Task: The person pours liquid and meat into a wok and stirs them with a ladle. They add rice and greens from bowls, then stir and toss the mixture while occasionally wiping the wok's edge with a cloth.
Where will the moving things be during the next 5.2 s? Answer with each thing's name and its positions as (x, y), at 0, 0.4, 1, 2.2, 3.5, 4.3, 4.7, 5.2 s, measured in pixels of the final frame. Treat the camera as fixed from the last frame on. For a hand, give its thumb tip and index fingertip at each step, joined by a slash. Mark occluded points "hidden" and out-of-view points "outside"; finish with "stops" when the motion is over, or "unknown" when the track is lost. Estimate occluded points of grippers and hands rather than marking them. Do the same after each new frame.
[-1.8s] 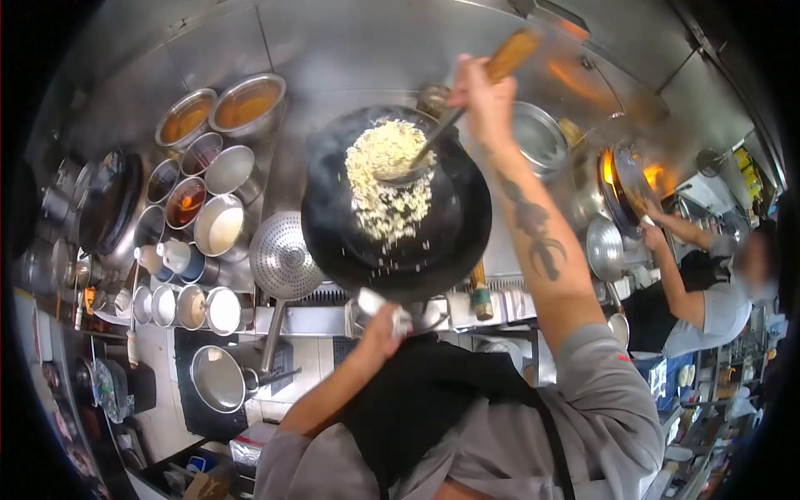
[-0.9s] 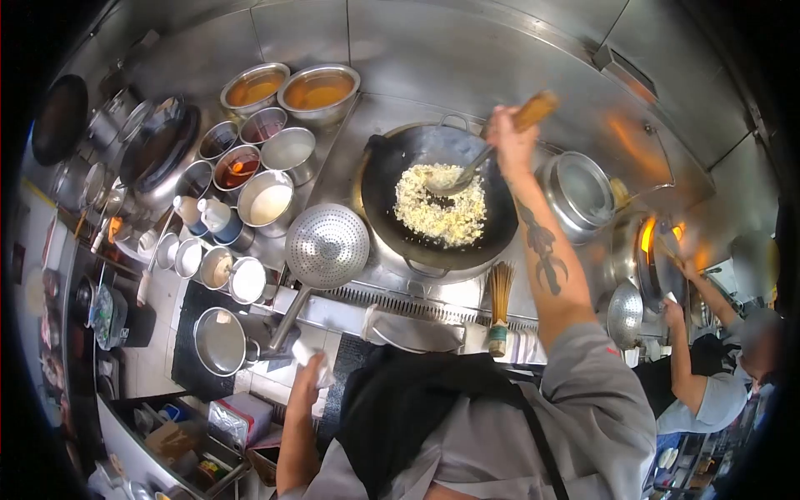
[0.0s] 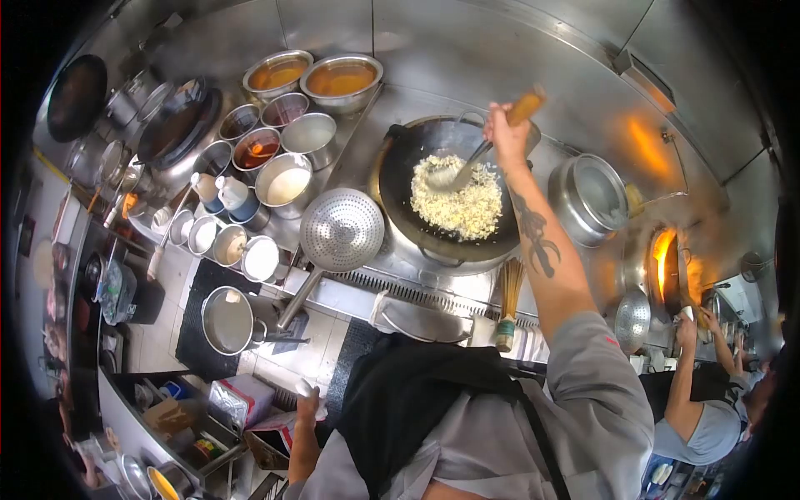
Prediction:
black wok: (452, 190) (452, 190) (452, 190) (452, 190) (456, 204) (454, 207) (455, 190) (455, 190)
steel ladle with wooden handle: (480, 151) (495, 164) (561, 171) (481, 156) (506, 176) (568, 143) (523, 149) (500, 147)
white cloth: (310, 396) (315, 402) (313, 384) (334, 324) (415, 280) (409, 294) (403, 268) (353, 293)
egg fried rice: (456, 197) (456, 199) (463, 199) (459, 208) (451, 216) (454, 199) (460, 190) (456, 190)
left hand: (318, 387)/(313, 385) (327, 399)/(323, 396) (331, 388)/(329, 387) (329, 307)/(348, 312) (428, 283)/(429, 286) (421, 283)/(424, 285) (406, 248)/(414, 256) (357, 305)/(339, 278)
right hand: (497, 99)/(501, 111) (495, 113)/(504, 124) (595, 132)/(594, 141) (489, 115)/(493, 122) (535, 117)/(537, 126) (611, 83)/(610, 101) (544, 107)/(545, 123) (508, 94)/(511, 108)

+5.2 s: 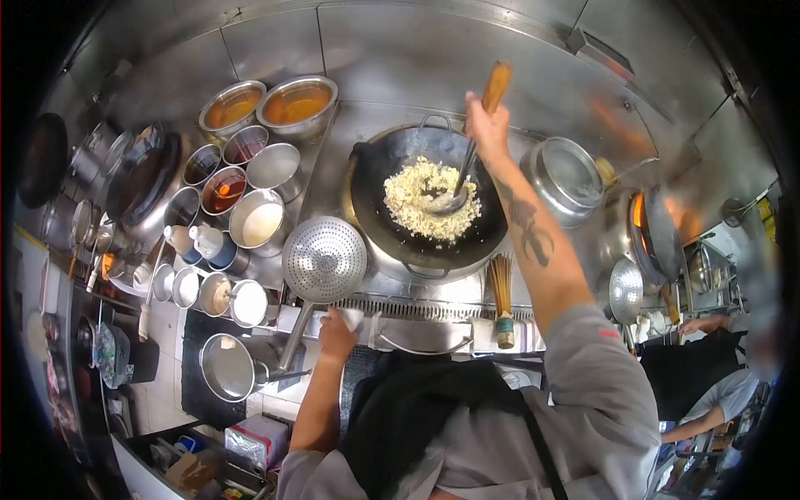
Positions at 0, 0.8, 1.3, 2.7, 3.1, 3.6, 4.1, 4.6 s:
steel ladle with wooden handle: (471, 152) (441, 162) (495, 188) (499, 231) (455, 301) outside outside outside
egg fried rice: (431, 200) (431, 204) (444, 208) (440, 212) (437, 220) stops
left hand: (354, 332)/(331, 309) (358, 333)/(331, 307) (400, 363)/(388, 348) (429, 381)/(420, 368) (411, 418)/(398, 408) outside outside outside
right hand: (472, 97)/(476, 111) (447, 112)/(455, 126) (490, 136)/(494, 150) (529, 277)/(525, 256) (521, 354)/(501, 333) outside outside outside

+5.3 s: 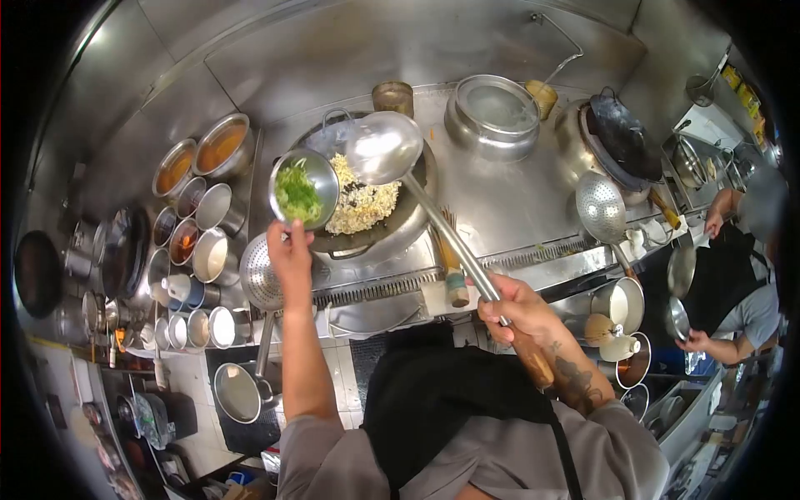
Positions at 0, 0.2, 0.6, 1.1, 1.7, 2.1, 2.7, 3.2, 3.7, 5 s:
steel ladle with wooden handle: (444, 227) (411, 214) (397, 214) (386, 216) (371, 218) (389, 220) (352, 279) (244, 435) (352, 260) (388, 181)
white cloth: (321, 324) (321, 324) (321, 324) (321, 324) (321, 324) (321, 324) (321, 324) (321, 324) (321, 324) (338, 270)
small steel bowl: (304, 189) (328, 174) (325, 169) (321, 165) (258, 191) (215, 327) outside outside hidden hidden
chopped greens: (298, 194) (347, 178) (347, 199) stops
left hand: (299, 224)/(294, 227) (329, 198)/(325, 194) (322, 197)/(316, 194) (319, 193)/(315, 192) (263, 218)/(262, 222) (232, 352)/(236, 356) outside outside (321, 447)/(316, 441) (308, 251)/(335, 253)
right hand: (485, 310)/(468, 287) (433, 273)/(426, 261) (413, 269)/(411, 263) (401, 276)/(399, 269) (401, 264)/(404, 253) (433, 254)/(426, 233) (392, 302)/(372, 293) (320, 440)/(298, 444) (404, 309)/(387, 291) (407, 215)/(409, 205)

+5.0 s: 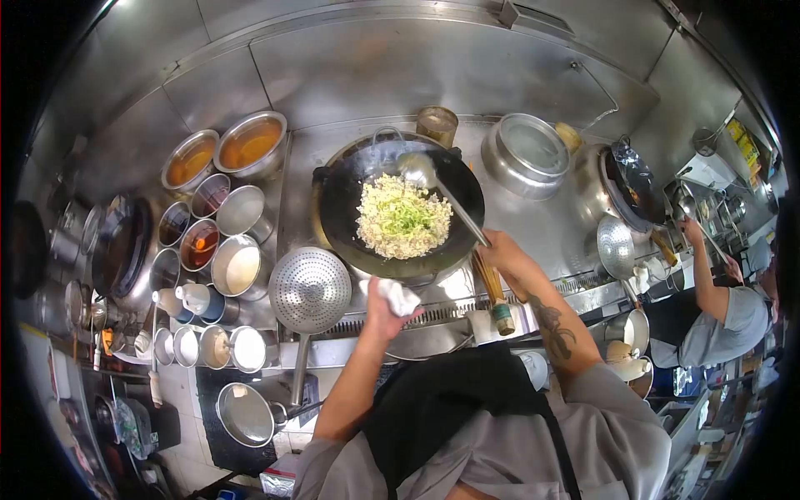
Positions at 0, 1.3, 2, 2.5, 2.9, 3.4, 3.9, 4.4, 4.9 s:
black wok: (400, 206) (408, 222) (407, 244) (399, 202) (404, 245) (411, 233) (399, 204) (402, 218) (410, 225)
steel ladle with wooden handle: (460, 212) (477, 234) (477, 245) (430, 228) (473, 247) (476, 238) (490, 216) (481, 243) (479, 257)
white cloth: (396, 296) (414, 321) (407, 343) (394, 279) (411, 320) (412, 337) (398, 281) (405, 293) (408, 295)
egg fried rice: (404, 217) (415, 225) (406, 177) (395, 214) (414, 244) (416, 205) (402, 216) (404, 243) (416, 229)
left hand: (373, 276)/(398, 279) (421, 317)/(425, 318) (414, 322)/(417, 323) (404, 268)/(404, 269) (418, 297)/(420, 297) (419, 323)/(422, 324) (406, 270)/(406, 271) (415, 284)/(417, 286) (420, 290)/(423, 291)
right hand: (478, 248)/(477, 238) (521, 261)/(513, 250) (532, 272)/(521, 258) (473, 260)/(464, 247) (525, 272)/(518, 262) (525, 274)/(520, 262) (517, 250)/(516, 241) (518, 273)/(515, 263) (520, 278)/(511, 266)

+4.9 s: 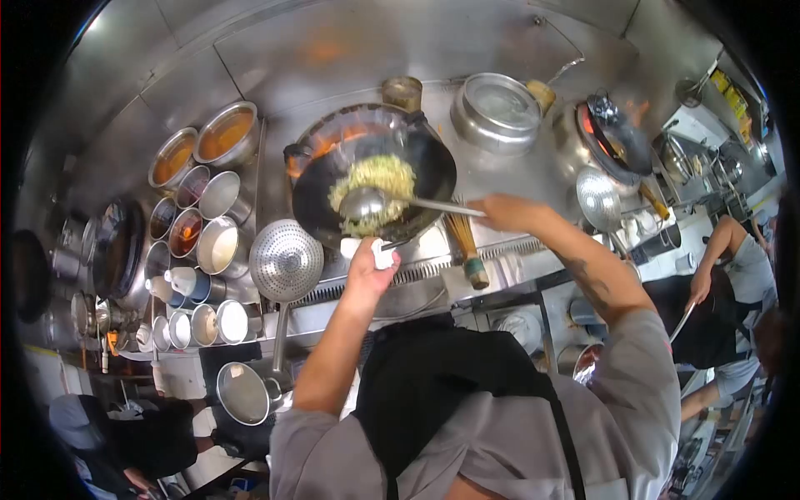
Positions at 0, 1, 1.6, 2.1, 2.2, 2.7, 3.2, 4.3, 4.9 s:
black wok: (374, 187) (372, 208) (373, 205) (366, 180) (361, 171) (359, 173) (374, 201) (363, 169) (358, 169)
steel ladle with wooden handle: (431, 205) (426, 213) (431, 230) (449, 192) (459, 169) (422, 195) (434, 225) (438, 89) (393, 190)
white cloth: (369, 251) (369, 290) (367, 277) (354, 250) (354, 242) (357, 242) (369, 267) (352, 241) (358, 240)
egg fried rice: (372, 187) (366, 177) (364, 192) (361, 170) (357, 177) (358, 196) (371, 186) (359, 171) (353, 178)
left hand: (378, 244)/(382, 245) (371, 267)/(374, 270) (369, 252)/(373, 254) (363, 242)/(365, 243) (360, 231)/(361, 232) (368, 234)/(369, 234) (375, 245)/(380, 246) (361, 232)/(361, 234) (366, 230)/(367, 231)
right hand: (476, 223)/(467, 213) (477, 229)/(473, 219) (497, 240)/(479, 222) (504, 206)/(495, 192) (493, 189)/(486, 176) (466, 215)/(461, 207) (487, 231)/(477, 223) (491, 177)/(475, 154) (420, 216)/(420, 218)

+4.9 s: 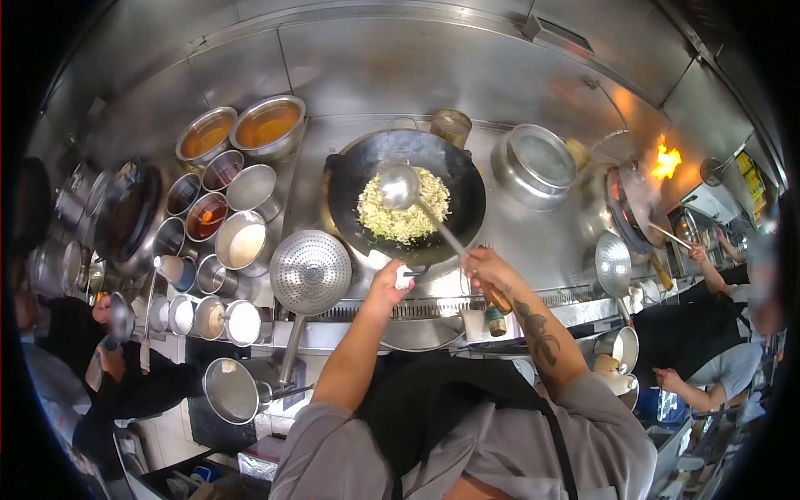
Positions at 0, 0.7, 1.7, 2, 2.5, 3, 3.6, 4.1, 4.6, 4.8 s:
black wok: (406, 199) (410, 230) (418, 236) (417, 233) (409, 198) (406, 197) (418, 231) (423, 259) (423, 216) (422, 230)
steel ladle with wooden handle: (442, 230) (477, 236) (485, 267) (503, 212) (445, 230) (462, 206) (467, 245) (487, 231) (479, 239) (509, 221)
white cloth: (392, 269) (406, 299) (401, 296) (398, 324) (393, 268) (392, 268) (404, 294) (406, 346) (400, 303) (399, 323)
egg fried rice: (402, 207) (418, 233) (413, 236) (420, 190) (409, 204) (406, 203) (420, 240) (437, 184) (424, 214) (423, 202)
left hand: (403, 260)/(403, 262) (414, 283)/(417, 284) (407, 276)/(412, 280) (407, 307)/(408, 309) (406, 259)/(403, 261) (403, 260)/(402, 261) (410, 277)/(412, 279) (415, 325)/(417, 327) (408, 299)/(410, 299) (407, 307)/(408, 308)
right hand: (464, 261)/(463, 262) (516, 272)/(512, 261) (537, 290)/(532, 279) (545, 267)/(543, 251) (464, 261)/(460, 264) (470, 241)/(474, 240) (520, 283)/(515, 268) (534, 272)/(529, 257) (523, 281)/(522, 268) (541, 275)/(541, 252)

